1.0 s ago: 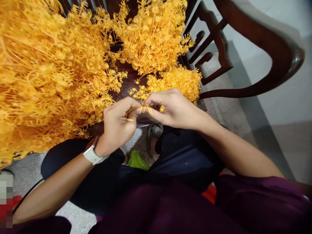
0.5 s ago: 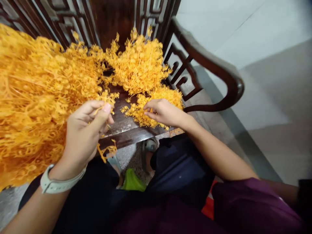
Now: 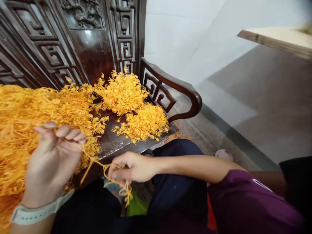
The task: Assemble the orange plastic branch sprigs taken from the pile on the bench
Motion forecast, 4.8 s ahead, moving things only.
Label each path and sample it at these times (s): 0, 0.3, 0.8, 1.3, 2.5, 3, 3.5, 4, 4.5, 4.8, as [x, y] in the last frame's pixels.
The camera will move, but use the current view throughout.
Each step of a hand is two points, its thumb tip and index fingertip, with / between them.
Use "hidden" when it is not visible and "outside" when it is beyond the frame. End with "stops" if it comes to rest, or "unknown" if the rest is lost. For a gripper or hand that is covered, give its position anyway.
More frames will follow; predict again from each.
stripped orange plastic stem: [97, 162] [116, 131] hidden hidden hidden hidden hidden hidden hidden hidden
orange plastic branch sprig with florets: hidden hidden hidden hidden hidden hidden [57, 76] [85, 105] [120, 128] [118, 127]
left hand: [49, 118]/[48, 128] [59, 116]/[69, 124] [114, 127]/[118, 129] [122, 131]/[123, 134] [129, 97]/[126, 101] unknown
right hand: [111, 175]/[111, 175] [145, 136]/[144, 137] unknown

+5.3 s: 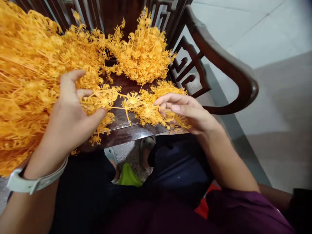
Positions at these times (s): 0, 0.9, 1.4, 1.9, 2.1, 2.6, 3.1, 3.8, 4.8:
orange plastic branch sprig with florets: [128, 107] [145, 167] [162, 130] [160, 144] [150, 149] [148, 132] [141, 143] [135, 129] [143, 120]
left hand: [106, 110]/[86, 71] [122, 155]/[137, 138] [139, 135]/[147, 129] [143, 138]/[136, 142] [146, 123]/[153, 126] [151, 135]/[144, 145] [150, 136]/[140, 149] [146, 113]/[141, 120] [149, 116]/[149, 124]
right hand: [168, 107]/[156, 104] [156, 145]/[149, 136] [241, 56]/[214, 69] [180, 157]/[153, 128] [166, 158]/[150, 138] [161, 122]/[163, 115] [193, 59]/[191, 69] [164, 97]/[159, 96] [151, 107]/[156, 105]

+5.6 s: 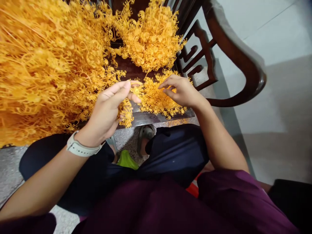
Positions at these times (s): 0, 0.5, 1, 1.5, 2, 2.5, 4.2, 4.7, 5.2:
orange plastic branch sprig with florets: [128, 105] [140, 105] [140, 110] [112, 85] [139, 98] [144, 102] [128, 97] [136, 102] [136, 112]
left hand: [133, 79]/[139, 85] [151, 90]/[148, 97] [153, 94]/[139, 105] [103, 56]/[110, 60] [140, 89]/[139, 83] [155, 97]/[143, 98] [129, 82]/[133, 81] [146, 92]/[135, 91] [153, 94]/[148, 95]
right hand: [162, 89]/[159, 91] [147, 102]/[147, 102] [149, 110]/[147, 107] [165, 86]/[167, 84] [178, 83]/[176, 81] [152, 101]/[155, 103] [175, 77]/[175, 78] [171, 83]/[170, 80] [156, 87]/[153, 90]

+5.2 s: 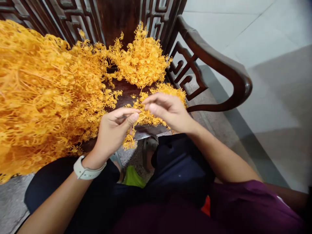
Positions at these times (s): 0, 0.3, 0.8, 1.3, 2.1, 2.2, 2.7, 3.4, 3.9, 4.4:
orange plastic branch sprig with florets: [131, 131] [128, 123] [135, 124] [132, 135] [143, 124] [143, 120] [145, 112] [146, 133] [129, 141] [137, 133]
left hand: [144, 114]/[140, 114] [133, 106]/[130, 108] [137, 126]/[143, 118] [144, 119]/[137, 120] [135, 122]/[142, 123] [133, 123]/[144, 122] [135, 124]/[143, 112] [139, 133]/[147, 130] [132, 111]/[130, 122] [146, 120]/[137, 120]
right hand: [145, 108]/[144, 109] [138, 117]/[144, 116] [145, 106]/[148, 110] [145, 107]/[150, 111] [140, 119]/[140, 117] [139, 114]/[143, 110] [156, 94]/[162, 94] [170, 74]/[176, 81] [176, 92]/[172, 88] [143, 124]/[141, 122]

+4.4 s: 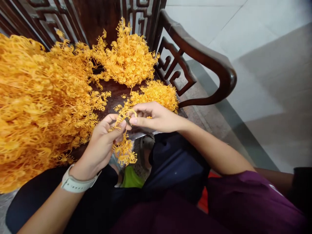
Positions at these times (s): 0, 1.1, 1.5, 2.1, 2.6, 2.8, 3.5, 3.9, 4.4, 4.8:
orange plastic branch sprig with florets: [124, 136] [126, 134] [129, 135] [130, 139] [122, 128] [120, 126] [113, 138] [113, 141] [110, 142] [112, 145]
left hand: [132, 122]/[124, 122] [129, 125]/[125, 131] [140, 129]/[137, 135] [136, 140]/[136, 150] [121, 118]/[123, 107] [123, 118]/[118, 101] [122, 125]/[117, 107] [121, 132]/[100, 135] [125, 133]/[99, 136] [117, 120]/[98, 129]
right hand: [129, 126]/[129, 124] [135, 110]/[145, 110] [135, 120]/[138, 109] [161, 79]/[170, 76] [164, 89]/[165, 89] [151, 91]/[156, 98] [127, 111]/[135, 114] [124, 115]/[134, 117] [125, 108]/[128, 111] [130, 130]/[118, 111]

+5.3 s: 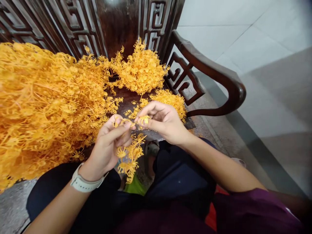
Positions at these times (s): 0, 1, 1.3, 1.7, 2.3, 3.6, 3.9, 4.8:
orange plastic branch sprig with florets: [131, 142] [123, 145] [124, 144] [125, 146] [129, 150] [129, 150] [131, 150] [151, 115]
left hand: [136, 124]/[119, 128] [138, 125]/[118, 127] [138, 122]/[118, 125] [137, 122]/[117, 126] [146, 133]/[127, 131] [134, 126]/[127, 123] [130, 119]/[122, 121] [140, 125]/[140, 129]
right hand: [137, 126]/[141, 118] [133, 136]/[139, 128] [133, 131]/[133, 124] [133, 134]/[134, 121] [132, 127]/[139, 129] [171, 98]/[175, 97] [145, 142]/[140, 127] [144, 121]/[155, 125]

